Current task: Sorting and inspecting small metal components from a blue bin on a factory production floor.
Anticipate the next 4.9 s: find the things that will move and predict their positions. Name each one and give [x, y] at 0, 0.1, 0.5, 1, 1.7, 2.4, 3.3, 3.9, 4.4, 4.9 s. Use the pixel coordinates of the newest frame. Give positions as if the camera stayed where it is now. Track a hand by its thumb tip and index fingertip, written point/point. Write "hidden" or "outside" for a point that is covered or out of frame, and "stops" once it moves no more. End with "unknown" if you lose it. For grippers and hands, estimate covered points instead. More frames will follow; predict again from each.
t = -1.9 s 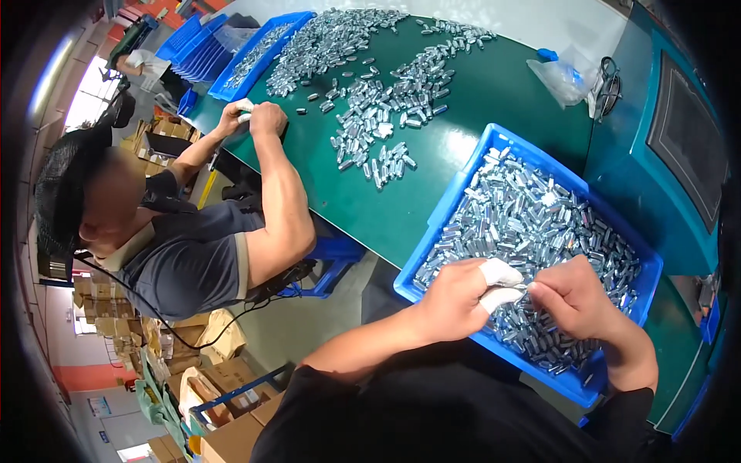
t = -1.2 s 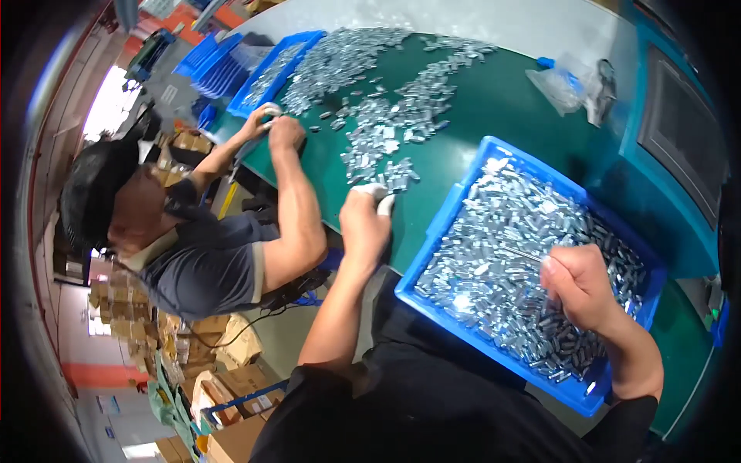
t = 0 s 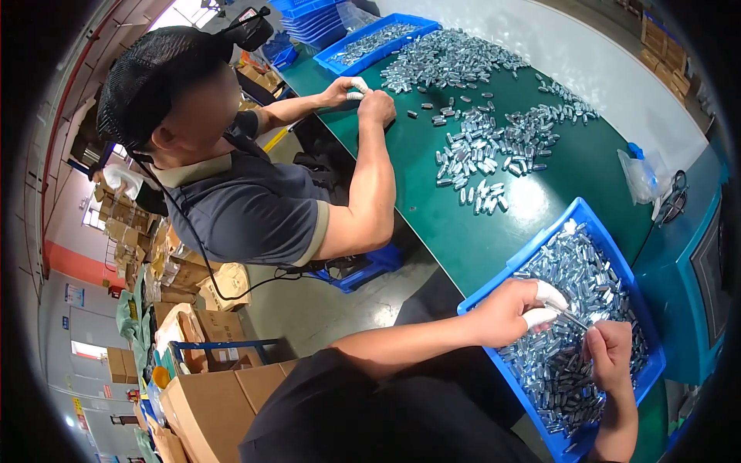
thin metal rod tool: [575, 319] [571, 322] [567, 321] [568, 328] [551, 335] [573, 312] [571, 297] [570, 302] [561, 327] [566, 329]
small silver metal sleeve: [553, 307] [550, 306] [546, 308] [553, 319] [542, 328] hidden hidden hidden hidden hidden
small silver metal sleeve: hidden hidden hidden hidden hidden hidden [548, 288] [549, 291] [552, 323] [559, 328]
left hand: [552, 316]/[564, 306] [549, 312]/[561, 304] [547, 311]/[558, 303] [553, 323]/[553, 316] [540, 337]/[545, 326] [486, 206]/[505, 195] [546, 292]/[551, 280] [545, 292]/[549, 283] [550, 329]/[552, 322] [553, 335]/[562, 320]
right hand: [590, 329]/[590, 351] [585, 331]/[587, 352] [586, 327]/[588, 351] [572, 330]/[577, 340] [556, 339]/[559, 358] [591, 321]/[590, 344] [587, 306]/[590, 326] [582, 311]/[590, 324] [563, 331]/[574, 337] [570, 334]/[577, 349]

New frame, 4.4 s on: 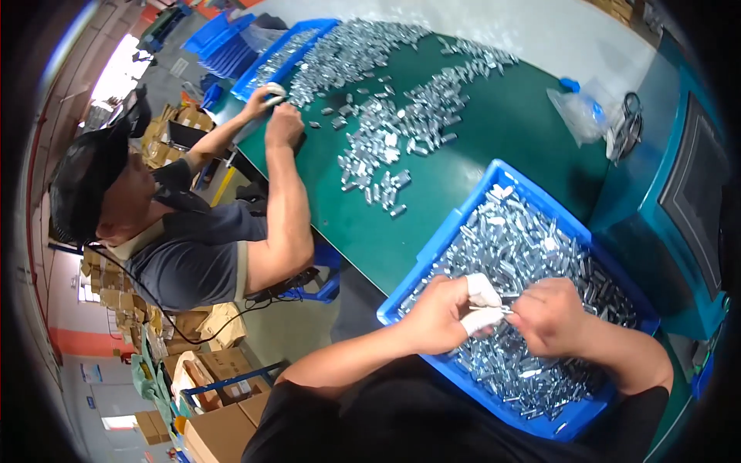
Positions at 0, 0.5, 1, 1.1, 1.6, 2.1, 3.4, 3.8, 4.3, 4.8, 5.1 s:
thin metal rod tool: [509, 310] [510, 315] [517, 283] [514, 285] [514, 285] [516, 292] [530, 271] [524, 284] [524, 278] [533, 277] [510, 267]
small silver metal sleeve: [397, 211] [397, 211] [397, 211] [402, 213] [436, 230] [498, 290] hidden hidden hidden hidden hidden
small silver metal sleeve: hidden hidden hidden hidden hidden hidden hidden hidden [393, 219] [501, 268] [475, 258]
left hand: [496, 315]/[496, 307] [498, 323]/[502, 307] [449, 252]/[452, 223] [409, 213]/[409, 197] [444, 236]/[443, 219] [498, 298]/[500, 281] [444, 244]/[438, 225] [387, 215]/[384, 206] [392, 224]/[392, 208] [502, 279]/[508, 257] [479, 262]/[481, 246]
right hand: [513, 314]/[529, 318] [514, 321]/[530, 334] [540, 284]/[545, 310] [539, 286]/[545, 312] [533, 292]/[537, 313] [528, 292]/[538, 308] [552, 272]/[558, 303] [542, 283]/[553, 314] [540, 278]/[548, 307] [552, 279]/[558, 311] [541, 268]/[546, 297]

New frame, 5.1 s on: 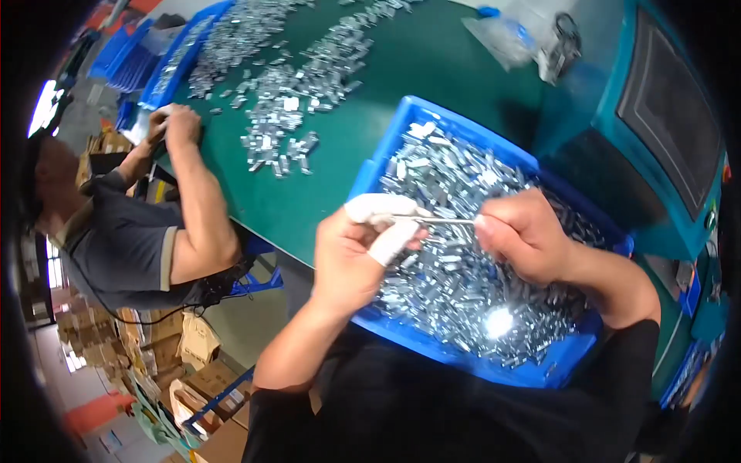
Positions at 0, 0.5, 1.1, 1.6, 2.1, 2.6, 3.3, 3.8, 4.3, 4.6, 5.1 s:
thin metal rod tool: [449, 220] [465, 249] [485, 253] [477, 237] [463, 227] [464, 230] [470, 256] [467, 254] [480, 152] [488, 166] [496, 189]
small silver metal sleeve: [405, 218] [445, 251] [468, 261] hidden hidden hidden hidden hidden hidden hidden hidden
small silver metal sleeve: hidden hidden hidden hidden hidden [432, 234] [449, 256] [452, 255] hidden hidden hidden
left hand: [410, 222]/[409, 204] [458, 260]/[456, 245] [473, 277]/[473, 260] [411, 236]/[416, 224] [313, 174]/[301, 163] [434, 240]/[443, 219] [467, 269]/[459, 255] [455, 261]/[454, 246] [372, 207]/[377, 183] [466, 268]/[474, 208] [487, 312]/[507, 264]
right hand: [485, 215]/[499, 245] [481, 250]/[492, 257] [488, 249]/[507, 280] [503, 232]/[525, 265] [491, 222]/[508, 258] [490, 225]/[506, 254] [478, 263]/[494, 265] [475, 254]/[497, 275] [518, 160]/[515, 203] [523, 178]/[519, 214] [513, 190]/[520, 229]

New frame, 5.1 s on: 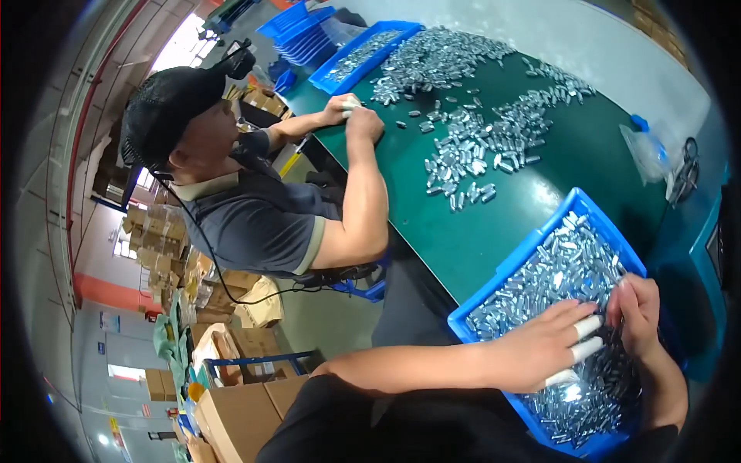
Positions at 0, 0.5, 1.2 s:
thin metal rod tool: [611, 275] [599, 278] [593, 286]
left hand: [567, 377]/[599, 340] [427, 230]/[425, 211] [437, 217]/[443, 207]

